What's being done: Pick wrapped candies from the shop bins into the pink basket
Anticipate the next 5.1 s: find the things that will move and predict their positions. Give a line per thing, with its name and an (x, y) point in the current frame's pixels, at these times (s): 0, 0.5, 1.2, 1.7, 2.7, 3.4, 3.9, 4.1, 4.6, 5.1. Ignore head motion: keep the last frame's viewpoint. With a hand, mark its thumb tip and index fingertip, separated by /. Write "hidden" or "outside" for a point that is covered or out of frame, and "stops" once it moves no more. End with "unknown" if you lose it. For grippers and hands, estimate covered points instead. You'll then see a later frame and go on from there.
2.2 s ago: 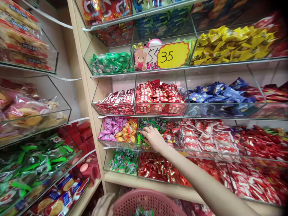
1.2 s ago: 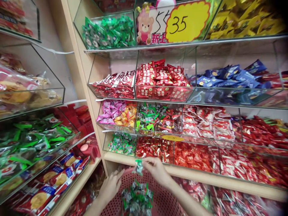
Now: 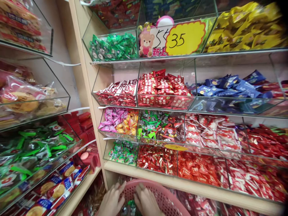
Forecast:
green and clear wrapped candy: hidden hidden (149, 131) (144, 151) (141, 197) hidden hidden hidden hidden hidden
left hand: (120, 196)/(125, 182) (120, 198)/(125, 183) (120, 199)/(125, 183) (120, 198)/(125, 183) (122, 198)/(127, 183) (120, 196)/(126, 183) (128, 179)/(125, 179) (131, 180)/(128, 181) (129, 183)/(127, 179) (129, 183)/(127, 180)
right hand: (138, 194)/(135, 192) (147, 127)/(153, 125) (154, 136)/(154, 129) (151, 152)/(148, 146) (143, 192)/(146, 199) (146, 195)/(147, 188) (157, 128)/(155, 127) (157, 123)/(155, 119) (154, 122)/(150, 115) (152, 117)/(150, 114)

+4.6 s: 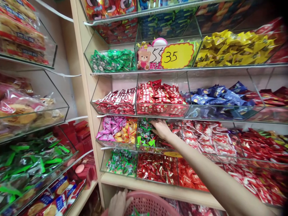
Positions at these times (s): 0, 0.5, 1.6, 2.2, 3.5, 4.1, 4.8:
green and clear wrapped candy: hidden hidden (145, 174) (147, 179) (143, 212) hidden hidden
right hand: (153, 129)/(149, 123) (151, 124)/(149, 121) (150, 166)/(143, 164) (153, 175)/(150, 173) (145, 203)/(146, 211) (147, 200)/(146, 198) (156, 129)/(155, 131)

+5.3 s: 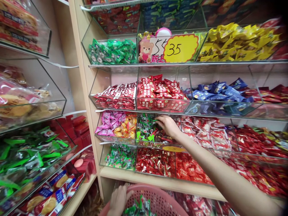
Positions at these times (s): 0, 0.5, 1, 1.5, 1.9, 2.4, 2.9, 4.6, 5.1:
green and clear wrapped candy: (155, 122) (149, 172) (153, 200) hidden hidden hidden hidden hidden hidden
right hand: (157, 121)/(154, 120) (155, 172)/(153, 173) (161, 206)/(157, 207) outside/(157, 212) (156, 152)/(153, 148) (165, 119)/(160, 115) (165, 121)/(161, 120) (160, 194)/(156, 196) (160, 127)/(158, 125)

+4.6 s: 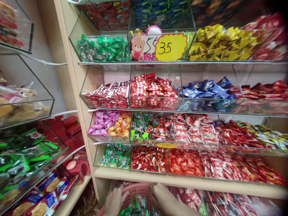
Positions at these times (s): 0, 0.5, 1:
right hand: (155, 190)/(150, 192) (153, 125)/(152, 123) (155, 124)/(153, 119)

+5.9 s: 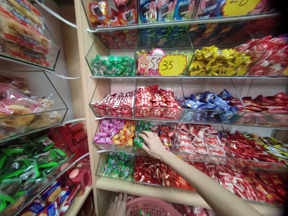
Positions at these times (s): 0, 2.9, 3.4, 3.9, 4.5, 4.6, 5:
left hand: (125, 209)/(125, 196) (154, 151)/(152, 136) stops

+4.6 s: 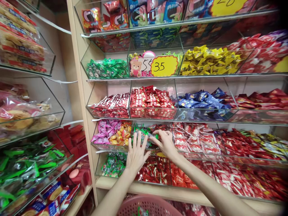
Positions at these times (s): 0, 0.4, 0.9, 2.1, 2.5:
left hand: (151, 151)/(148, 136) (150, 151)/(149, 136) (147, 153)/(149, 137) outside (131, 215)/(130, 199)
right hand: (152, 136)/(153, 134) (158, 141)/(156, 139) (163, 138)/(162, 131) (160, 196)/(160, 192) (160, 196)/(159, 193)

